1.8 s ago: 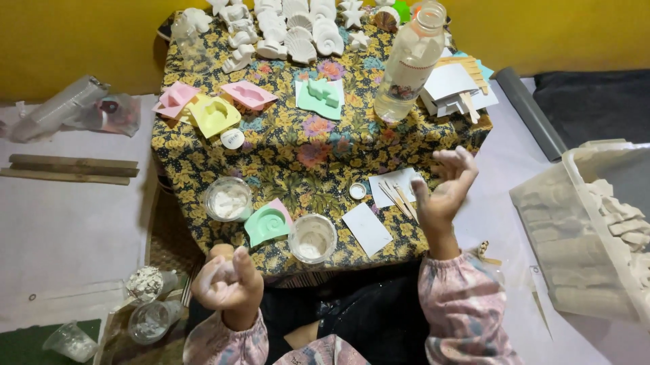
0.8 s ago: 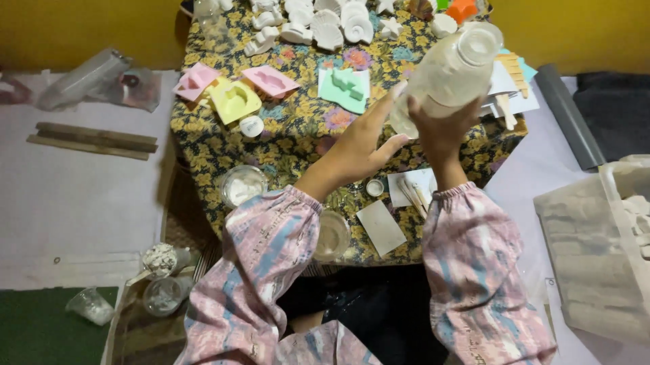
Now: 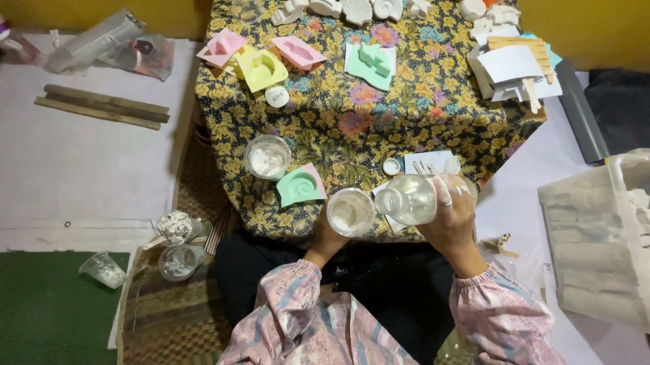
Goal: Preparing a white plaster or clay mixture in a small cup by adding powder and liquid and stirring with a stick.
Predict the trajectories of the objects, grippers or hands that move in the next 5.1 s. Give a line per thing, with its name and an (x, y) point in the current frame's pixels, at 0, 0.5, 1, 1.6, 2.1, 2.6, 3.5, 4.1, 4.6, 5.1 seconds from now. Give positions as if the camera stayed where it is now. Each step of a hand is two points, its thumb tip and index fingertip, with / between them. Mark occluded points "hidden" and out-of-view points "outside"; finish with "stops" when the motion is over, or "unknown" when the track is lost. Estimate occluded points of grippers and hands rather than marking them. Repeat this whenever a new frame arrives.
left hand: (369, 230)/(328, 188) (365, 225)/(333, 193) (361, 221)/(339, 199) (358, 217)/(341, 200) stops
right hand: (405, 199)/(433, 175) (419, 200)/(425, 184) (424, 201)/(425, 183) (425, 201)/(424, 186) (425, 202)/(422, 187) stops

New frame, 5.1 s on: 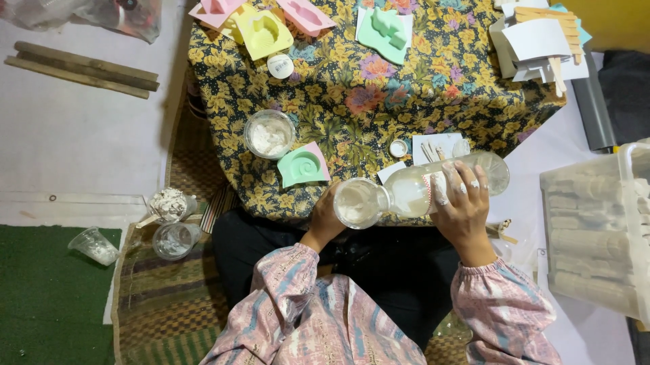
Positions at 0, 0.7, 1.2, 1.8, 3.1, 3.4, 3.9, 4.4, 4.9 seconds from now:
clear plastic water bottle: (444, 185) (506, 51) (516, 8) (503, 22) stops
clear plastic mixing cup: (357, 203) (350, 200) (353, 202) (351, 206) (352, 205) (353, 206) (360, 210) (362, 215) (364, 216)
wooden stirring sticks: (429, 153) (429, 153) (429, 153) (435, 154) (425, 153) (436, 148) (371, 201) (360, 213) (357, 215)
left hand: (363, 204)/(349, 181) (367, 209)/(354, 185) (364, 211)/(352, 186) (360, 213)/(349, 187) (361, 215)/(350, 189) (361, 214)/(350, 188) (362, 216)/(351, 189) stops
right hand: (433, 189)/(431, 174) (445, 57)/(531, 30) (470, 32)/outside (439, 181)/(445, 182) (421, 173)/(425, 172) (441, 165)/(440, 167) (388, 212)/(389, 213) (365, 228)/(373, 230) (367, 224)/(376, 229)

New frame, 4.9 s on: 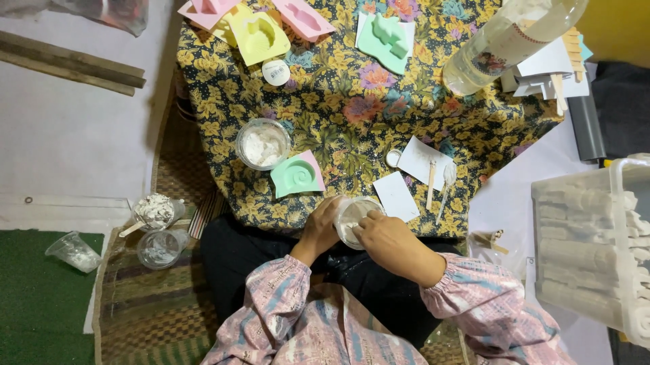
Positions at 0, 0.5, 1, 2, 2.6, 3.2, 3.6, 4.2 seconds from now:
right hand: (363, 232)/(371, 237) (366, 231)/(371, 236) (365, 223)/(366, 223) (362, 219)/(366, 223) (363, 217)/(367, 223) (367, 217)/(370, 226) (367, 218)/(368, 225) (360, 218)/(365, 225)

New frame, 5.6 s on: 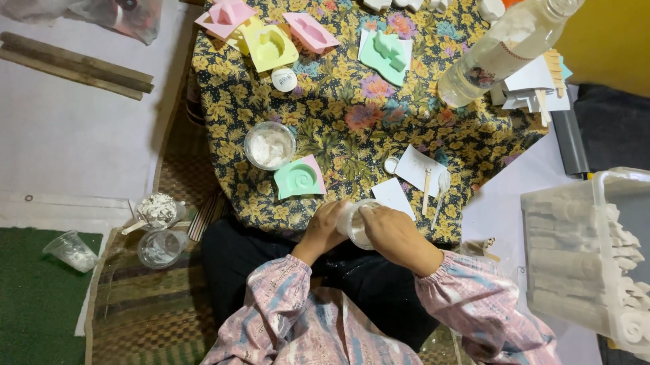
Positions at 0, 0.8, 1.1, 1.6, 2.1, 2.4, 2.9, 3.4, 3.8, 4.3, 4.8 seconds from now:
clear plastic mixing cup: (361, 223) (362, 223) (361, 223) (362, 222) (361, 222) (360, 221) (361, 223) (361, 223) (361, 225) (358, 229) (358, 237)
right hand: (365, 219)/(368, 220) (369, 222)/(370, 225) (363, 231)/(366, 229) (374, 222)/(374, 226) (367, 220)/(368, 219) (367, 222)/(370, 223) (362, 226)/(365, 228) (365, 219)/(366, 224) (369, 220)/(370, 225) (354, 229)/(362, 236) (368, 242)/(373, 245)

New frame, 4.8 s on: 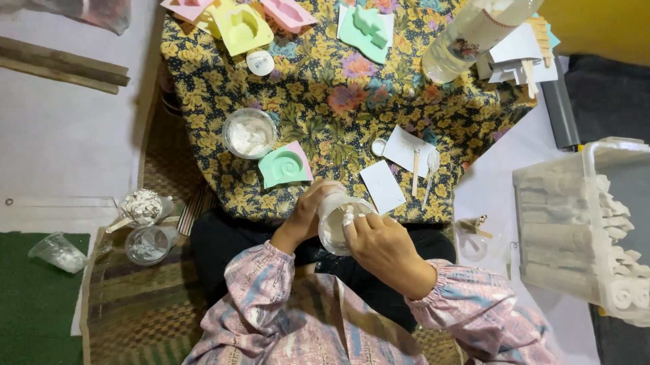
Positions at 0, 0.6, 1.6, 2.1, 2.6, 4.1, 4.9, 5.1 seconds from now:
clear plastic mixing cup: (345, 222) (353, 230) (366, 252) (349, 219) (336, 214) (331, 208) stops
wooden stirring sticks: (343, 212) (358, 227) hidden hidden hidden hidden hidden hidden
left hand: (347, 212)/(344, 192) (349, 213)/(352, 190) (356, 230)/(363, 209) (344, 222)/(345, 192) (330, 219)/(327, 193) (324, 218)/(318, 192) stops
right hand: (353, 226)/(357, 229) (381, 247)/(382, 258) (376, 258)/(380, 275) (363, 221)/(370, 233) (345, 209)/(347, 215) (337, 205)/(336, 208) (333, 213)/(337, 214) (333, 203)/(331, 203)

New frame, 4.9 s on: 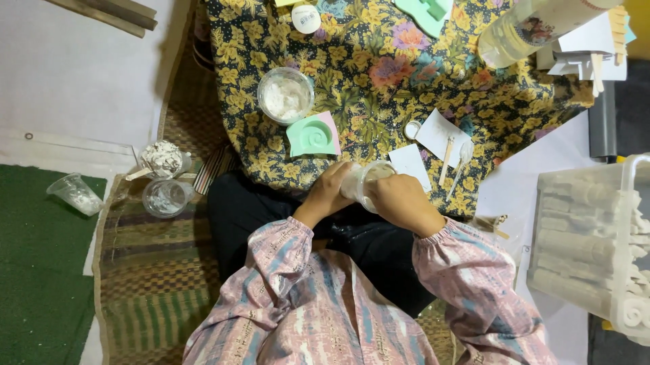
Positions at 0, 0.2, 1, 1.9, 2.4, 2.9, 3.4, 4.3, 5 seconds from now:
clear plastic mixing cup: (370, 186) (369, 185) (368, 188) (369, 192) (361, 199) (367, 201) (373, 188) (368, 173) (302, 183)
wooden stirring sticks: hidden hidden hidden hidden (373, 187) (371, 194) (385, 188) (398, 174) (439, 144)
left hand: (359, 194)/(355, 166) (359, 195)/(356, 166) (358, 195)/(356, 168) (357, 196)/(357, 169) (362, 190)/(358, 171) (367, 191)/(362, 172) (365, 186)/(359, 167) (365, 182)/(350, 158) (327, 179)/(301, 171)
right hand: (374, 191)/(377, 192) (377, 180)/(374, 180) (381, 183)/(379, 190) (379, 190)/(384, 196) (388, 199)/(386, 209) (391, 208)/(390, 223) (397, 192)/(402, 199) (421, 184)/(415, 183) (441, 160)/(460, 157)

